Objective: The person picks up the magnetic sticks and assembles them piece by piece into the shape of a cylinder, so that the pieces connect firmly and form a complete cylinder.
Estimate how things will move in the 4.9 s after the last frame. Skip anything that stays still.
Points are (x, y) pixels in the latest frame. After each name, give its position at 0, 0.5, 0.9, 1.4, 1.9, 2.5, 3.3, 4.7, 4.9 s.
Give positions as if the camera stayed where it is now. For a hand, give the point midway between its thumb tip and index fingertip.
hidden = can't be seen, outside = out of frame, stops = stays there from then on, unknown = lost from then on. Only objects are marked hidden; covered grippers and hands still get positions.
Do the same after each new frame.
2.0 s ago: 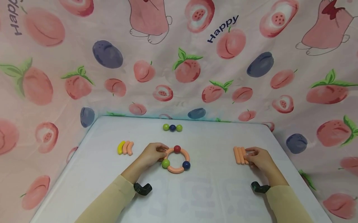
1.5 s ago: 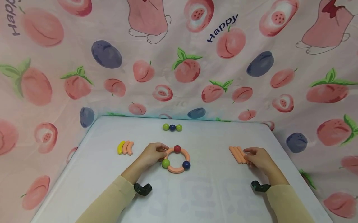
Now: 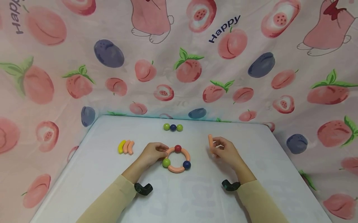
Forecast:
straight peach magnetic stick: (211, 142) (192, 140) (183, 139) (179, 139) (179, 140) (177, 142) (177, 144) stops
straight peach magnetic stick: (239, 156) (239, 156) (239, 156) (239, 156) (239, 156) (239, 156) hidden (233, 152) (231, 151)
left hand: (170, 151) (170, 152) (170, 152) (169, 152) (169, 153) (169, 154) (170, 158) (178, 152) (177, 152)
right hand: (212, 143) (192, 141) (182, 138) (179, 140) (179, 142) (191, 141) (226, 146) (233, 151) (233, 150)

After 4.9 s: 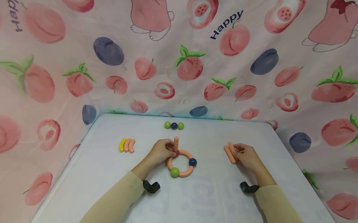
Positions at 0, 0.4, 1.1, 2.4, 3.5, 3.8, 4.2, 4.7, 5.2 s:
straight peach magnetic stick: (176, 144) (171, 143) (170, 143) (169, 144) (167, 146) (167, 148) (168, 150) (169, 152) (173, 154)
straight peach magnetic stick: (233, 151) (231, 144) (205, 146) (189, 145) (187, 142) stops
straight peach magnetic stick: (230, 155) (230, 155) (230, 155) (230, 155) (230, 155) (228, 157) (223, 156) (216, 153) (207, 160)
left hand: (177, 150) (173, 150) (173, 149) (172, 150) (168, 154) (168, 156) (169, 157) (170, 159) (175, 160)
right hand: (234, 149) (231, 144) (206, 145) (192, 146) (226, 147) (229, 151) (224, 152) (216, 151) (206, 155)

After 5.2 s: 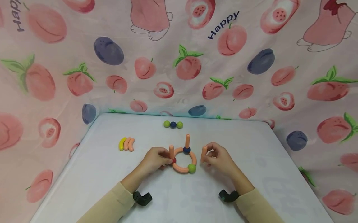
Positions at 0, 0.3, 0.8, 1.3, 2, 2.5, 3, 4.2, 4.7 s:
ring of curved magnetic sticks and balls: (184, 160) (185, 160) (185, 160) (185, 160) (185, 157) (185, 156) (182, 154) stops
straight peach magnetic stick: (172, 152) (173, 152) (174, 152) (174, 153) (176, 153) (177, 154) stops
straight peach magnetic stick: (187, 141) (188, 141) (189, 140) (189, 141) (185, 138) (181, 137) (174, 138) stops
straight peach magnetic stick: (204, 154) (198, 157) (196, 159) (197, 159) (199, 154) (199, 149) (194, 143) stops
left hand: (174, 158) (176, 158) (177, 159) (170, 151) (178, 147) (176, 148) (172, 151) (175, 140) (175, 140)
right hand: (204, 154) (198, 158) (195, 160) (195, 163) (197, 157) (197, 151) (193, 145) stops

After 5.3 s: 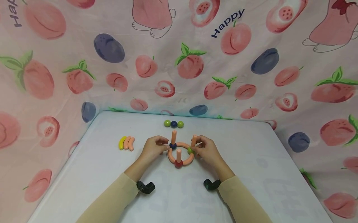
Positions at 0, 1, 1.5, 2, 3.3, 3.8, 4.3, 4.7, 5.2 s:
straight peach magnetic stick: (179, 156) (180, 154) (180, 155) (181, 155) (182, 157) (183, 159) (183, 159) (183, 160) (185, 160)
straight peach magnetic stick: (174, 138) (174, 138) (174, 138) (174, 138) (173, 138) (170, 142) (167, 143) (167, 144) (168, 147)
left hand: (170, 144) (181, 158) (181, 158) (182, 159) (175, 145) (172, 149) (170, 150) stops
right hand: (193, 144) (192, 144) (192, 144) (192, 145) (192, 146) (191, 145) (191, 133) (185, 125) (180, 125)

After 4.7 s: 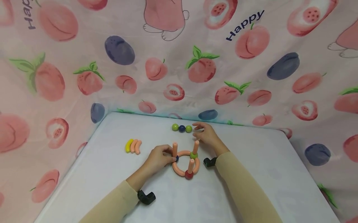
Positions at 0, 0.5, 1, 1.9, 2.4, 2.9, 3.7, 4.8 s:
green magnetic ball: (189, 129) (188, 128) (192, 132) (198, 137) (198, 140) stops
left hand: (177, 156) (177, 156) (177, 157) (177, 158) (177, 159) (172, 155) (174, 129) (176, 131)
right hand: (193, 129) (188, 129) (191, 131) (198, 136) stops

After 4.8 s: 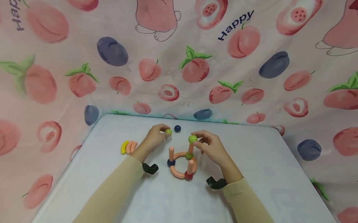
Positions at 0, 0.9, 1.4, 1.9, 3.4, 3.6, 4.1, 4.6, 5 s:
straight peach magnetic stick: (171, 154) (171, 154) (171, 154) (171, 154) (169, 158) (168, 160) stops
straight peach magnetic stick: (191, 149) (191, 149) (191, 149) (191, 149) (187, 147) (185, 147) (180, 147) stops
green magnetic ball: (193, 139) (192, 139) (192, 139) (192, 139) (189, 138) (187, 138) (182, 137) stops
green magnetic ball: (168, 133) (171, 143) (172, 145) (172, 145) (170, 149) (168, 150) (166, 152) stops
left hand: (171, 131) (174, 141) (175, 143) (175, 144) (173, 148) (172, 150) (170, 151) (168, 153) (151, 142)
right hand: (192, 138) (192, 138) (192, 138) (194, 142) (186, 152) (185, 151) (181, 150) stops

